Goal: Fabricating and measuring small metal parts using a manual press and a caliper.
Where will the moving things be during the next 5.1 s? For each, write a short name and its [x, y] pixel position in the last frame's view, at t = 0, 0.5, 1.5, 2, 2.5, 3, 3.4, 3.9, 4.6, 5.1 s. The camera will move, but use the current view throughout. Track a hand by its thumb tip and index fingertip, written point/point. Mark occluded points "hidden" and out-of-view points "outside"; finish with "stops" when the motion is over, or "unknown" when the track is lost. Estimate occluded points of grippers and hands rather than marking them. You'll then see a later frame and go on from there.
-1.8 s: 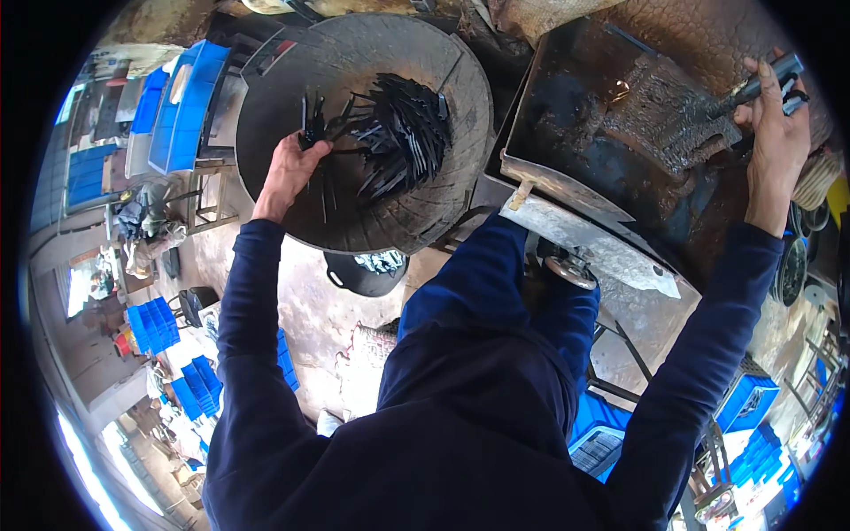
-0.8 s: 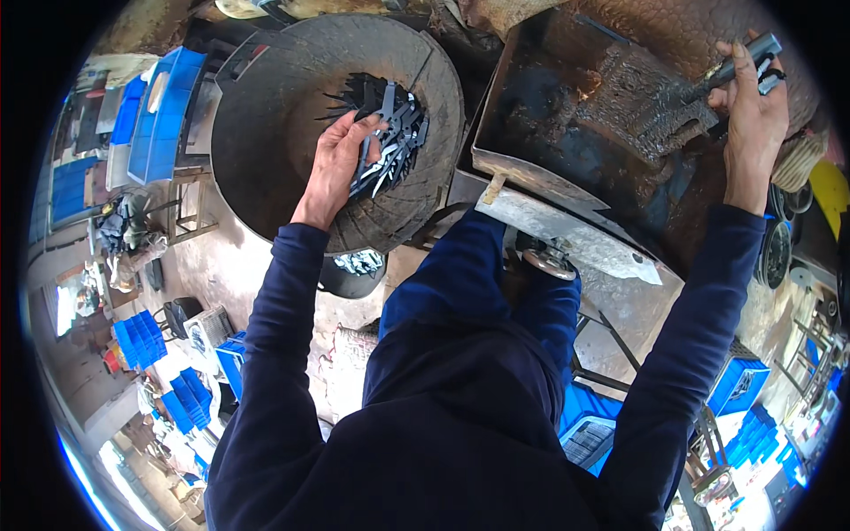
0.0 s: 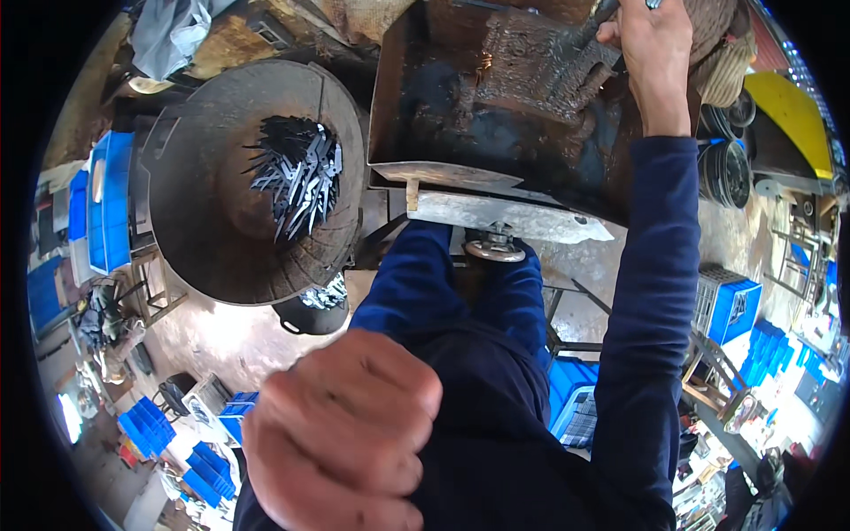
rusty pivoting fixture with steel lever handle: [555, 62] [553, 64] [558, 56] [555, 54] [558, 52] [558, 54] [556, 55] [551, 154] [554, 189] [554, 189]
bunch of dark serrated plier halves: [651, 5] [656, 1] outside outside outside outside outside [632, 214] [628, 260] [630, 215]
dark steel plier half: hidden hidden hidden hidden hidden hidden hidden hidden [525, 109] [592, 149]
dark steel plier half: hidden hidden [502, 90] [497, 92] [503, 86] [502, 88] [496, 74] [462, 60] [511, 84] [571, 156]
dark steel plier half: hidden hidden [495, 91] [492, 94] [499, 87] [498, 87] [492, 73] [455, 61] [498, 81] [551, 148]
left hand: outside/[382, 502] outside/[407, 530] [500, 106]/[485, 98] [485, 114]/[468, 111] [490, 109]/[473, 109] [494, 106]/[473, 105] [489, 98]/[473, 93] [466, 74]/[457, 72] [493, 93]/[488, 86] [585, 169]/[584, 187]
right hand: outside outside outside outside outside outside outside [580, 208]/[586, 174] [616, 232]/[604, 214] [632, 171]/[618, 146]

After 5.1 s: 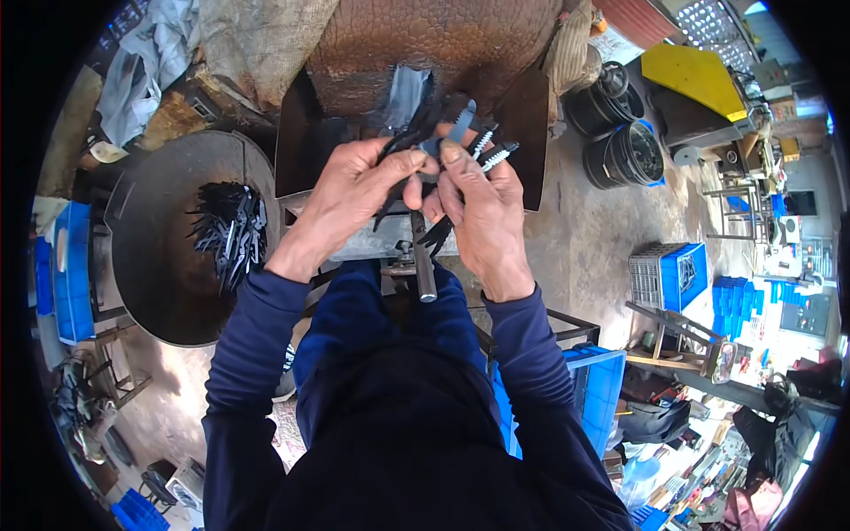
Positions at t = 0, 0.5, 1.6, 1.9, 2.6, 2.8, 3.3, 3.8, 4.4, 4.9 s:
rusty pivoting fixture with steel lever handle: [414, 199] [414, 199] [414, 199] [414, 199] [403, 181] [397, 171] [406, 101] [422, 81] stops
bunch of dark serrated plier halves: [475, 179] [494, 189] [489, 242] [486, 246] [444, 296] [456, 279] [501, 36] outside stops
dark steel plier half: [445, 146] [455, 179] [474, 221] [477, 250] hidden hidden hidden hidden hidden hidden
dark steel plier half: [398, 143] [378, 108] [395, 130] [402, 132] [397, 139] hidden hidden hidden hidden hidden
dark steel plier half: [392, 146] [371, 103] [384, 126] [392, 129] [357, 130] [352, 123] [347, 114] stops
left hand: [417, 152]/[430, 169] [358, 120]/[367, 121] [374, 132]/[381, 123] [378, 132]/[385, 123] [324, 137]/[324, 124] [336, 140]/[337, 124] [334, 134]/[330, 129] stops
right hand: [461, 144]/[450, 131] [472, 160]/[463, 150] [502, 202]/[483, 199] [513, 205]/[490, 204] [426, 285]/[420, 261] [431, 261]/[428, 241] [453, 24]/[466, 17] outside stops

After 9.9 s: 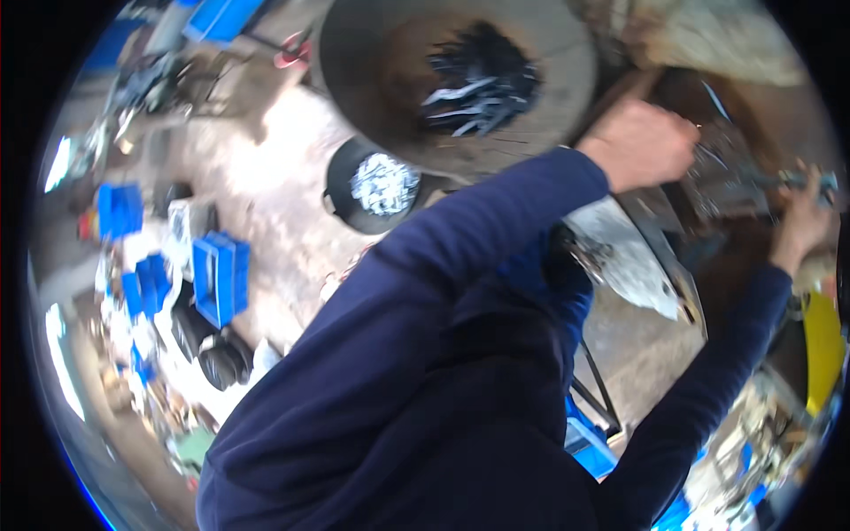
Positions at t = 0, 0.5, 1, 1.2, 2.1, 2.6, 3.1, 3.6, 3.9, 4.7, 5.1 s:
rusty pivoting fixture with steel lever handle: [728, 175] [735, 193] [726, 185] [725, 185] [717, 167] [721, 204] [684, 231] [690, 241] stops
bunch of dark serrated plier halves: [825, 194] hidden hidden hidden [805, 180] [777, 259] [646, 323] [722, 316] [734, 301] [699, 345] [658, 346]
dark steel plier half: hidden hidden hidden hidden hidden hidden [687, 188] [726, 208] [740, 261] [704, 316] [668, 325]
dark steel plier half: [704, 151] hidden hidden hidden hidden [676, 90] [716, 142] [744, 190] [695, 258] [693, 174] [690, 178]
left hand: [682, 154]/[672, 148] [688, 158]/[676, 145] [690, 154]/[677, 142] [689, 154]/[677, 142] [673, 150]/[666, 139] [677, 104]/[677, 94] [677, 161]/[677, 153] [724, 199]/[712, 201] [734, 252]/[717, 266] [676, 162]/[684, 162] [678, 163]/[690, 167]
right hand: [796, 176]/[802, 168] [810, 171]/[810, 170] [806, 159]/[801, 153] [808, 163]/[805, 158] [795, 155]/[800, 151] [751, 231]/[758, 219] [639, 310]/[649, 293] [747, 295]/[745, 275] [751, 269]/[750, 252] [726, 326]/[719, 312] [697, 336]/[688, 325]

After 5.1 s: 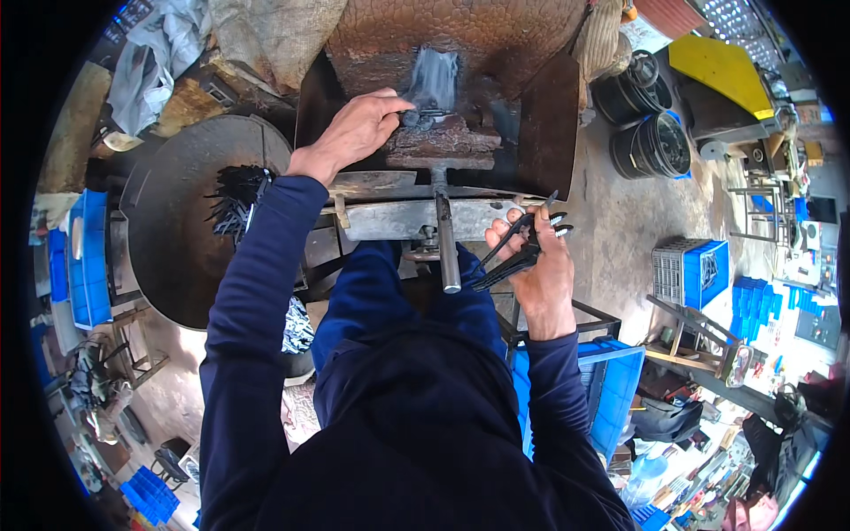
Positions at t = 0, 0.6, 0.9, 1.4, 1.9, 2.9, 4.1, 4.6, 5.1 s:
rusty pivoting fixture with steel lever handle: [440, 159] [434, 160] [423, 145] [434, 93] [445, 72] [446, 74] [451, 71] [448, 67] [443, 69]
bunch of dark serrated plier halves: [521, 255] [481, 284] [495, 253] [517, 22] outside outside outside outside outside
dark steel plier half: hidden hidden hidden hidden hidden [255, 260] [246, 238] [385, 91] [365, 102]
left hand: [394, 117]/[410, 106] [384, 144]/[394, 117] [359, 268]/[369, 249] [243, 244]/[242, 238] [258, 239]/[252, 232] [249, 274]/[252, 272] [246, 250]/[250, 251] [366, 115]/[370, 105] [350, 128]/[351, 115]
right hand: [549, 209]/[529, 211] [466, 271]/[452, 246] [467, 241]/[456, 221] [460, 17]/outside outside outside outside outside outside

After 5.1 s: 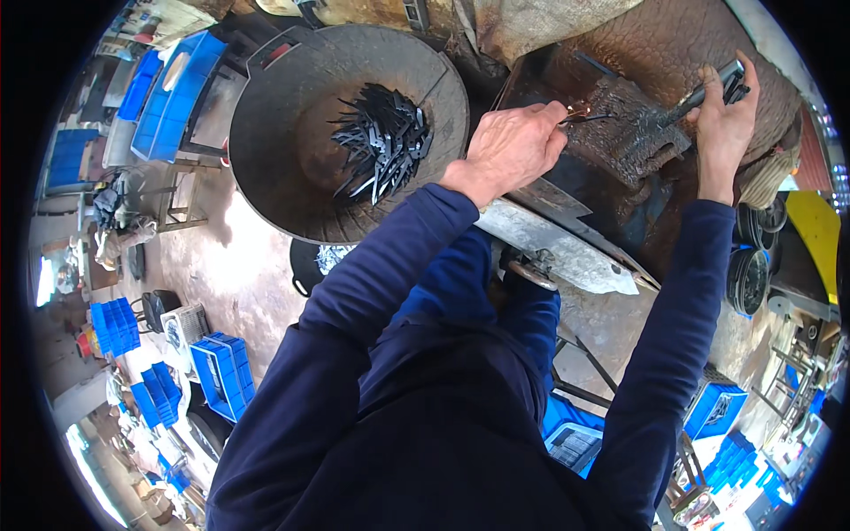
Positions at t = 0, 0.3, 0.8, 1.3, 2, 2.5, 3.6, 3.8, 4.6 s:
rusty pivoting fixture with steel lever handle: [641, 127] [642, 128] [642, 129] [644, 128] [640, 129] [641, 129] [638, 130] [640, 136] [613, 213]
bunch of dark serrated plier halves: [733, 88] [732, 86] [731, 84] [735, 85] [733, 87] [733, 87] [724, 80] [725, 96] [592, 315]
dark steel plier half: [579, 119] [583, 128] [580, 120] [582, 126] [584, 124] [584, 121] [579, 115] [571, 110] [597, 144]
left hand: [554, 132]/[558, 120] [568, 136]/[558, 128] [561, 129]/[552, 121] [568, 132]/[552, 128] [568, 129]/[552, 128] [567, 127]/[551, 126] [564, 124]/[549, 118] [562, 122]/[552, 108] [581, 141]/[582, 133]
right hand: [704, 66]/[734, 59] [703, 68]/[734, 61] [707, 67]/[734, 53] [709, 71]/[741, 54] [709, 70]/[741, 53] [709, 71]/[743, 55] [703, 70]/[736, 60] [701, 83]/[730, 75] [570, 305]/[582, 285]

